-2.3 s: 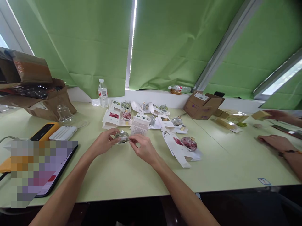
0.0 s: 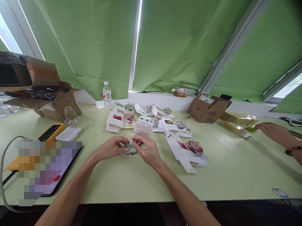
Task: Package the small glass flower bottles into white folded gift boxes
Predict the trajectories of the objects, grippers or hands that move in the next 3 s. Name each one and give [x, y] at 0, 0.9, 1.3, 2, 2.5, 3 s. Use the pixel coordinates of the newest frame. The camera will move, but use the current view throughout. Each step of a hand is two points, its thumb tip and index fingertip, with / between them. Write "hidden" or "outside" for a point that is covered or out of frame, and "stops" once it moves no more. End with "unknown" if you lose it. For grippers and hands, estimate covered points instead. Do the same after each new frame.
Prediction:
right hand: [134, 143]/[132, 140] [133, 144]/[129, 143] [132, 144]/[130, 144] [132, 143]/[131, 146] [131, 143]/[132, 145] [130, 143]/[131, 142]

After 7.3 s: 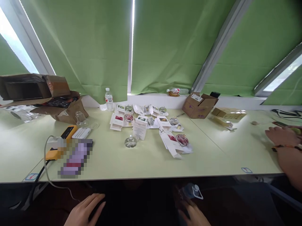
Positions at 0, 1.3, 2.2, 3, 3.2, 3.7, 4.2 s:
small round glass flower bottle: [131, 143] [131, 144] [132, 153] [134, 157] [134, 157] [135, 161] [137, 159]
left hand: [103, 204]/[107, 195] [128, 159]/[124, 144] [128, 157]/[129, 150] [130, 160]/[131, 153] [130, 161]/[131, 154] [133, 164]/[134, 157] [135, 163]/[136, 155]
right hand: [182, 210]/[177, 203] [134, 149]/[134, 138] [137, 155]/[135, 147] [137, 158]/[136, 149] [136, 159]/[136, 150] [137, 159]/[135, 149] [140, 155]/[134, 150]

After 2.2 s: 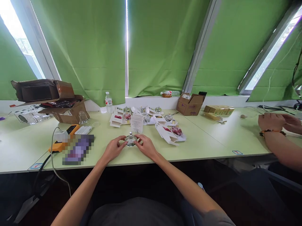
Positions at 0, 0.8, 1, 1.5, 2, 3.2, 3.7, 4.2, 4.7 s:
small round glass flower bottle: [131, 141] [133, 143] [132, 143] [133, 145] stops
left hand: [127, 142]/[127, 138] [129, 145]/[129, 140] [129, 146]/[130, 141] [132, 147]/[133, 143] [133, 146]/[135, 141] stops

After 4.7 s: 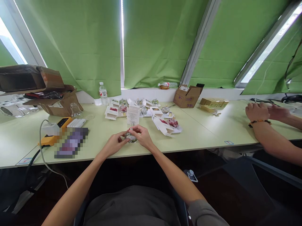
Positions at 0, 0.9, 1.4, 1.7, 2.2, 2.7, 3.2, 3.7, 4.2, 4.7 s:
left hand: [129, 139]/[131, 133] [130, 139]/[131, 133] [130, 139]/[131, 134] [130, 139]/[131, 134] [130, 139]/[131, 133] [130, 140]/[131, 135] [130, 140]/[131, 132] [130, 140]/[131, 132] [131, 140]/[131, 134] [130, 140]/[129, 139]

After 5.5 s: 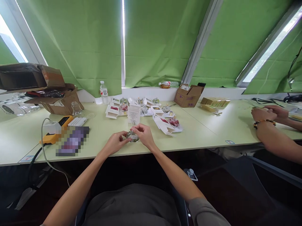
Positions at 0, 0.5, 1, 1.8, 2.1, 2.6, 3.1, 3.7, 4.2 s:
shiny silver cylindrical cap: hidden hidden hidden hidden hidden hidden [134, 125] [141, 130] [142, 128]
left hand: [132, 139]/[130, 138] [131, 139]/[130, 138] [131, 138]/[131, 137] [128, 136]/[129, 132] stops
right hand: [133, 128]/[133, 131] [133, 128]/[134, 132] [138, 124]/[134, 130] [136, 127]/[135, 130] [135, 124]/[134, 118] [135, 125]/[135, 122] [134, 127]/[133, 125] [138, 131]/[137, 129] [139, 129]/[137, 127]

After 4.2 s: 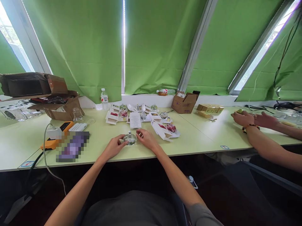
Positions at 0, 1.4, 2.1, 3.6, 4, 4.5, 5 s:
shiny silver cylindrical cap: [140, 134] [137, 131] [133, 132] [132, 131] stops
right hand: [137, 135]/[136, 132] [135, 133]/[134, 128] [136, 133]/[135, 128] [134, 135]/[133, 128] [134, 135]/[132, 128] stops

